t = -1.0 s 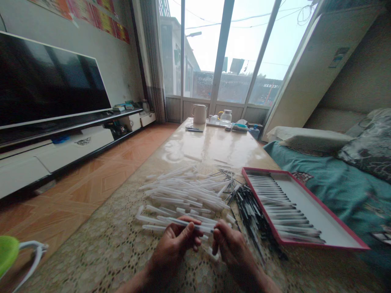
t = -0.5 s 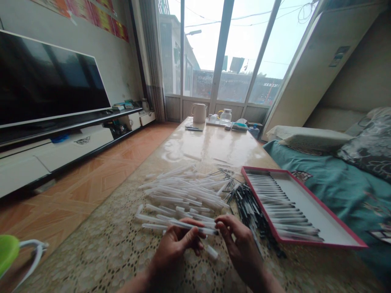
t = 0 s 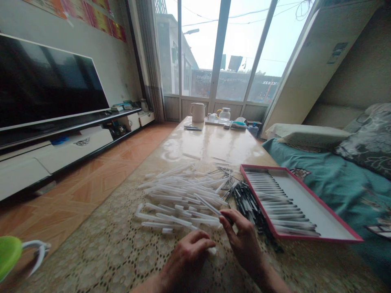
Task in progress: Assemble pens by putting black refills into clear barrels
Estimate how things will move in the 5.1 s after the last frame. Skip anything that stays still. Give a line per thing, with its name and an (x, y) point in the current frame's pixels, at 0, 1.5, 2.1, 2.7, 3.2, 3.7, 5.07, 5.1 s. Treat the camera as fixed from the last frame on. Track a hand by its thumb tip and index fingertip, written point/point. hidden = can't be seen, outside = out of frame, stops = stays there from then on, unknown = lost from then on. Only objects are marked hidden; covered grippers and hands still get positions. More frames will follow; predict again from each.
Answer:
clear pen with black refill: (209, 206) (204, 224) (206, 234) (211, 218) (286, 196) (272, 190) hidden hidden
translucent pen cap: (211, 249) (186, 217) (195, 228) (201, 211) hidden hidden hidden hidden
left hand: (209, 251)/(218, 248) (190, 216)/(187, 218) (195, 222)/(193, 225) (197, 222)/(198, 212) (196, 218)/(198, 218) (196, 218)/(198, 218) (196, 221)/(198, 219) (197, 222)/(200, 218)
right hand: (222, 218)/(218, 216) (215, 231)/(213, 231) (210, 237)/(211, 245) (219, 225)/(220, 236) (288, 197)/(282, 196) (273, 195)/(262, 191) (239, 192)/(239, 192) (241, 191)/(240, 190)

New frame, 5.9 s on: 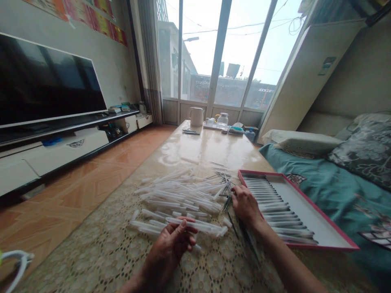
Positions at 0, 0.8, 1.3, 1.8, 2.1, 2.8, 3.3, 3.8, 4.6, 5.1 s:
clear pen barrel: (188, 224) (187, 225) (189, 227) (190, 227) (182, 219) (179, 217) (188, 227) stops
thin black pen refill: hidden (242, 216) (239, 231) (231, 236) (217, 224) hidden hidden hidden hidden hidden
small black pen tip: hidden hidden hidden hidden hidden hidden hidden hidden (247, 218) (219, 228)
left hand: (188, 222)/(192, 223) (187, 224)/(187, 224) (188, 226)/(188, 224) (189, 227)/(189, 225) (179, 222)/(181, 218) (175, 220)/(177, 214) (188, 226)/(189, 226) (188, 226)/(189, 224) (189, 225)/(190, 225) (192, 227)/(194, 227)
right hand: (235, 195)/(232, 191) (232, 215)/(234, 218) (222, 230)/(224, 231) (213, 239)/(213, 235) (242, 218)/(238, 216) (252, 217)/(246, 211) (266, 227)/(263, 227) (262, 224)/(253, 219) (249, 221)/(245, 220) (219, 233)/(218, 230)

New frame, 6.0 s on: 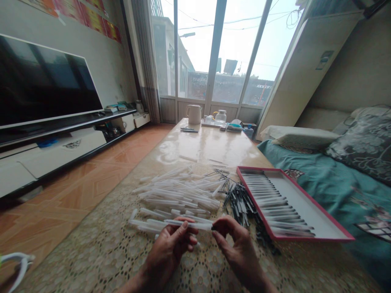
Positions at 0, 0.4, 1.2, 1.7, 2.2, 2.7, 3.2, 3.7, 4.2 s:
clear pen barrel: (189, 225) (189, 225) (189, 227) (189, 227) (189, 227) (190, 227) (190, 228) (190, 229) (190, 233)
left hand: (189, 223)/(191, 223) (190, 224)/(193, 223) (191, 226)/(194, 226) (191, 226)/(194, 226) (192, 225)/(194, 225) (191, 226)/(194, 226) (192, 226)/(194, 227) (192, 229)/(194, 228) (199, 237)/(201, 235)
right hand: (214, 232)/(214, 231) (213, 230)/(212, 232) (216, 230)/(215, 246) (215, 232)/(213, 244) (214, 233)/(213, 238) (215, 231)/(214, 246) (214, 232)/(213, 246) (212, 235)/(214, 253) (207, 242)/(205, 243)

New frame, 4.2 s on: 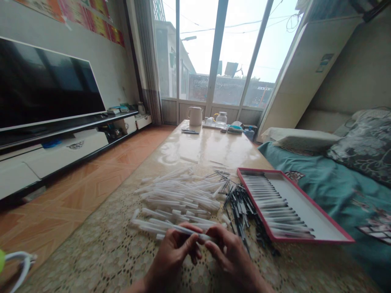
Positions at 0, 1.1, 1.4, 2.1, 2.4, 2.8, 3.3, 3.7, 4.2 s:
clear pen barrel: (191, 233) (212, 213) (210, 215) (205, 222) (208, 236) (206, 242) (233, 206) (280, 191) (269, 196)
translucent pen cap: hidden hidden (179, 216) (185, 216) (193, 229) (196, 237) (226, 196) hidden hidden
left hand: (199, 236)/(201, 234) (176, 222)/(183, 215) (180, 218)/(184, 216) (187, 216)/(188, 219) (193, 224)/(196, 229) (196, 234)/(198, 239) (194, 225)/(193, 212) (191, 224)/(193, 216) (189, 222)/(191, 215)
right hand: (207, 242)/(206, 243) (222, 226)/(218, 231) (222, 227)/(218, 224) (223, 231)/(213, 226) (214, 241)/(211, 245) (210, 246)/(214, 258) (239, 216)/(232, 213) (283, 195)/(276, 194) (276, 197)/(265, 198)

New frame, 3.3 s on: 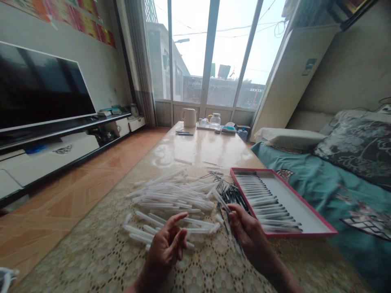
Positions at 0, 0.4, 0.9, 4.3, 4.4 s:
clear pen barrel: (225, 206) (270, 189) (260, 195) hidden hidden
left hand: (187, 227)/(187, 214) (184, 226)/(186, 218) (182, 224)/(184, 217) outside outside/(226, 281)
right hand: (231, 215)/(224, 213) (273, 193)/(267, 192) (267, 195)/(257, 196) outside outside/(262, 288)

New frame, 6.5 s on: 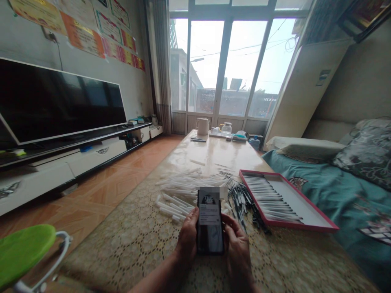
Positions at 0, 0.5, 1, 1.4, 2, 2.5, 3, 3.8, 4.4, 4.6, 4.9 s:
right hand: (223, 222)/(221, 215) (223, 223)/(221, 216) (222, 222)/(221, 216) (223, 222)/(221, 216) (214, 229)/(216, 216) (212, 233)/(216, 216) (211, 234)/(216, 217) (224, 216)/(215, 221) stops

